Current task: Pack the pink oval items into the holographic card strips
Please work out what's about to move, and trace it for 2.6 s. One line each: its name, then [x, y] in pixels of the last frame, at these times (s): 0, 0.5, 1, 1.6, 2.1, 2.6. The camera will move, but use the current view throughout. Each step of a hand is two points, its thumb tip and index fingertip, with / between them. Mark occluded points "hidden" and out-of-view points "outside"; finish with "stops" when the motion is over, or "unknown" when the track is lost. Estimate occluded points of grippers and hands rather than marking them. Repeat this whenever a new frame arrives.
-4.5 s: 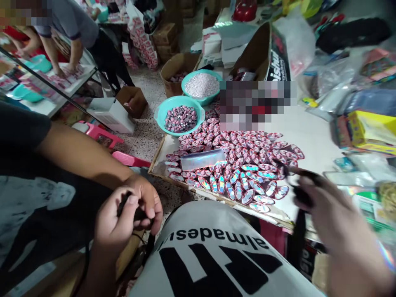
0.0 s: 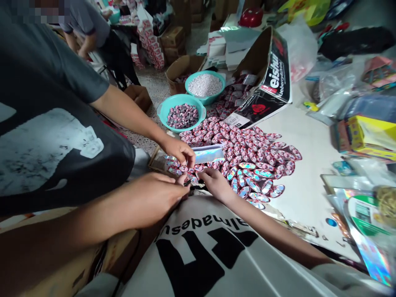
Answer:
left hand: [178, 197]/[182, 197] [188, 181]/[186, 189] [190, 167]/[191, 181] [193, 164]/[193, 176] [192, 158]/[199, 160] [204, 179]/[198, 182]
right hand: [198, 172]/[201, 181] [197, 178]/[202, 185] [195, 175]/[198, 183] [197, 169]/[199, 177] [195, 163]/[195, 170] [221, 164]/[219, 179]

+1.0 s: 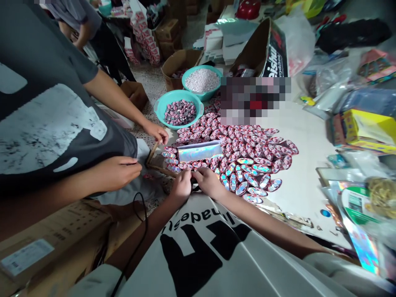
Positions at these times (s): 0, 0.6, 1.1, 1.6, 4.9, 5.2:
left hand: [189, 165]/[190, 178] [192, 161]/[192, 173] [190, 156]/[197, 158] [203, 176]/[197, 179] unknown
right hand: [194, 173]/[197, 180] [196, 167]/[198, 174] [193, 161]/[194, 167] [220, 161]/[218, 176] [209, 175]/[217, 183] [208, 175]/[213, 182]

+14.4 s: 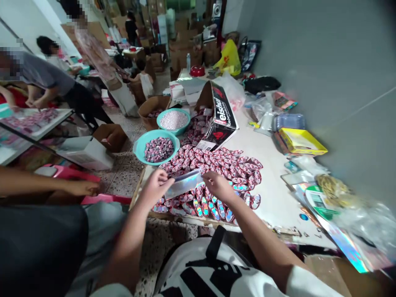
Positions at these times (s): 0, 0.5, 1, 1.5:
stack of holographic card strips: [184, 183] [187, 185] [187, 192] [190, 193]
left hand: [174, 181]/[172, 171] [180, 183]/[181, 179] [182, 190]/[180, 186] [186, 186]/[183, 187]
right hand: [206, 179]/[201, 177] [201, 186]/[199, 189] [203, 186]/[200, 179] [195, 181]/[186, 179]

